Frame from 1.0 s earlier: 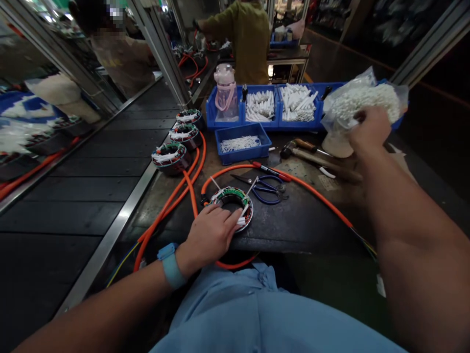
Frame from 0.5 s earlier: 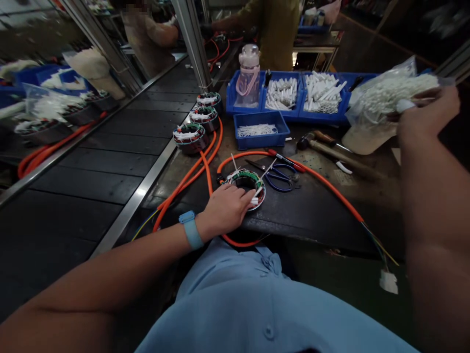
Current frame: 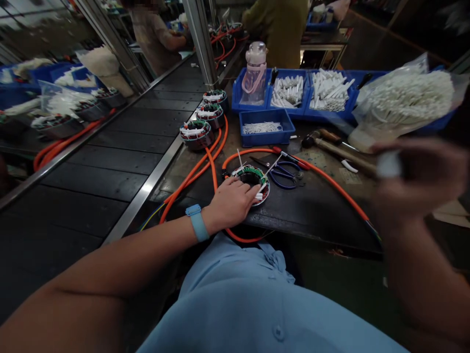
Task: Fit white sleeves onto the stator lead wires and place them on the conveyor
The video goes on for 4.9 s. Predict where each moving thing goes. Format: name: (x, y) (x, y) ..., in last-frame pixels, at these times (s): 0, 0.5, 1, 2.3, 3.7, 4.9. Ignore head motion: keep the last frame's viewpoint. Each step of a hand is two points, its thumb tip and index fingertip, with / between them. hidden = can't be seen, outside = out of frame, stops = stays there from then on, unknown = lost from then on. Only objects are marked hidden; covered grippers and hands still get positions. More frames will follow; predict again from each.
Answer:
white cable tie: hidden (269, 227) (268, 228) (267, 226) (260, 203) (258, 200)
right hand: (394, 158)/(400, 140) (291, 273)/(283, 265) (292, 274)/(283, 261) (288, 267)/(277, 254) (259, 214)/(266, 210) (256, 210)/(261, 215)

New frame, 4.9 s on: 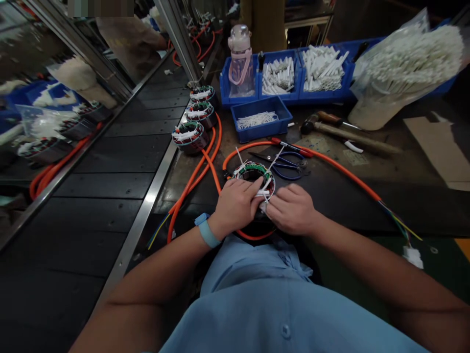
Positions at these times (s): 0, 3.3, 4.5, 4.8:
white cable tie: hidden hidden (298, 202) (285, 218)
left hand: (261, 198)/(266, 182) (265, 203)/(271, 176) (267, 203)/(267, 185) (265, 201)/(263, 191)
right hand: (266, 208)/(271, 212) (409, 105)/(411, 97) (335, 225)/(343, 223) (311, 256)/(308, 256)

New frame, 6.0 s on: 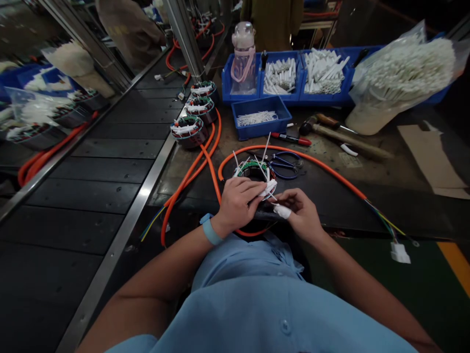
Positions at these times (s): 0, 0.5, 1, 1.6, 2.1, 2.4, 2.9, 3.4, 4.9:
white cable tie: (270, 200) (267, 190) (255, 165) hidden hidden hidden hidden hidden hidden
white cable tie: hidden hidden hidden hidden hidden hidden (325, 129) (287, 229) (277, 225)
left hand: (263, 197)/(268, 187) (262, 197)/(269, 187) (265, 202)/(258, 191) (250, 198)/(254, 187) (266, 197)/(260, 197) (266, 197)/(261, 197) (267, 199)/(267, 189) (264, 201)/(271, 177) (262, 198)/(269, 176)
right hand: (275, 210)/(283, 202) (267, 195)/(270, 196) (263, 178)/(264, 180) (260, 177)/(263, 185) (372, 105)/(376, 100) (384, 88)/(374, 92) (336, 166)/(325, 157) (318, 265)/(309, 253) (297, 268)/(289, 251)

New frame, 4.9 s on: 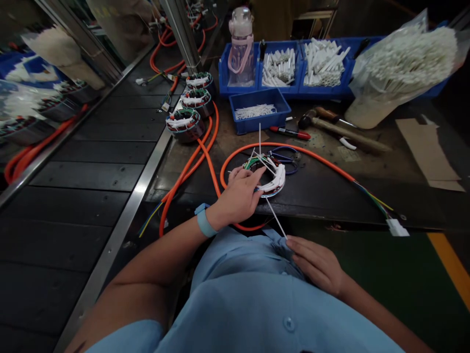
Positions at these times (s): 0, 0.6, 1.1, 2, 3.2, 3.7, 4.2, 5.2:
wired stator ring with orange cable: (264, 177) (263, 178) (263, 179) (264, 182) (252, 179) stops
white cable tie: (277, 219) (268, 201) (267, 196) (272, 198) hidden hidden hidden hidden
blue-handled scissors: (281, 159) (281, 159) (281, 159) (281, 159) (279, 159) (299, 188) (303, 183) (270, 167)
left hand: (261, 192)/(269, 169) (262, 193)/(273, 189) (262, 194)/(273, 189) (262, 194)/(260, 190) (247, 199)/(251, 184) (266, 172)/(266, 171) (261, 159)/(261, 150) (233, 149)/(239, 151)
right hand: (297, 259)/(289, 243) (272, 213)/(274, 202) (268, 203)/(273, 198) (267, 189)/(266, 189) (290, 170)/(282, 148) (311, 189)/(298, 186) (309, 187)/(301, 182) (277, 163)/(271, 160)

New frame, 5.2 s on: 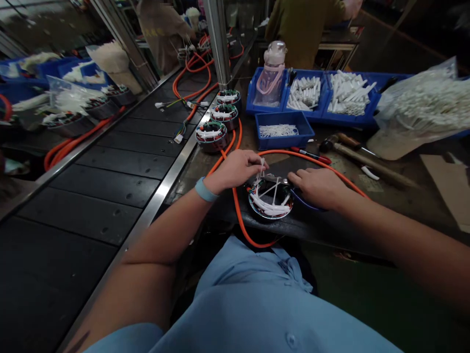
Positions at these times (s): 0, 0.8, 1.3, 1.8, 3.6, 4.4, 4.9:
wired stator ring with orange cable: (270, 197) (270, 197) (270, 197) (270, 197) (278, 200) (267, 214) (217, 161)
blue-handled scissors: (293, 187) (316, 200) (305, 208) (294, 200) (306, 192) stops
bunch of white cable tie offcuts: (260, 175) (250, 192) (264, 193) (245, 193) hidden hidden hidden
left hand: (263, 167)/(267, 169) (257, 190)/(265, 175) (275, 192)/(273, 197) (254, 187)/(253, 191) (295, 204)/(294, 195) (208, 179)/(241, 212) (161, 165)/(205, 149)
right hand: (300, 185)/(293, 181) (326, 200)/(312, 192) (318, 209)/(307, 204) (309, 201)/(300, 197) outside/(436, 101) (282, 183)/(273, 176) unknown

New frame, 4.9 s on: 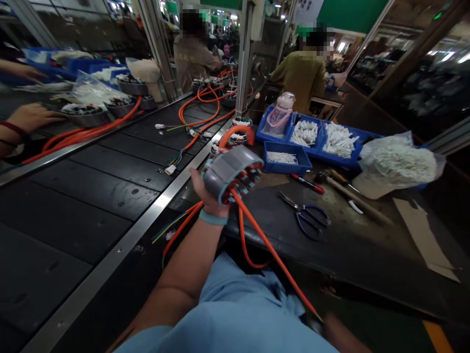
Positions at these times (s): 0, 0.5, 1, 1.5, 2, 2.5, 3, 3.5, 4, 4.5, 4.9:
wired stator ring with orange cable: (235, 174) (271, 198) (276, 205) (274, 203) (274, 203) (274, 203) (274, 203) (275, 206) (234, 182) (209, 166) (206, 167)
red and black marker: (307, 183) (307, 183) (306, 181) (326, 226) (320, 206) (302, 196) (335, 245) (312, 200) (307, 182) stops
red marker cap: (295, 176) (295, 176) (297, 176) (296, 226) (279, 225) (264, 225) (300, 237) (309, 187) (309, 173) stops
left hand: (190, 169)/(230, 162) (263, 188)/(268, 204) (285, 216)/(281, 216) (309, 245)/(292, 233) (269, 226)/(266, 244) (270, 231)/(273, 239) (303, 247)/(296, 235) (291, 221)/(276, 219) (200, 158)/(221, 176) (208, 163)/(209, 165) (291, 205)/(292, 201)

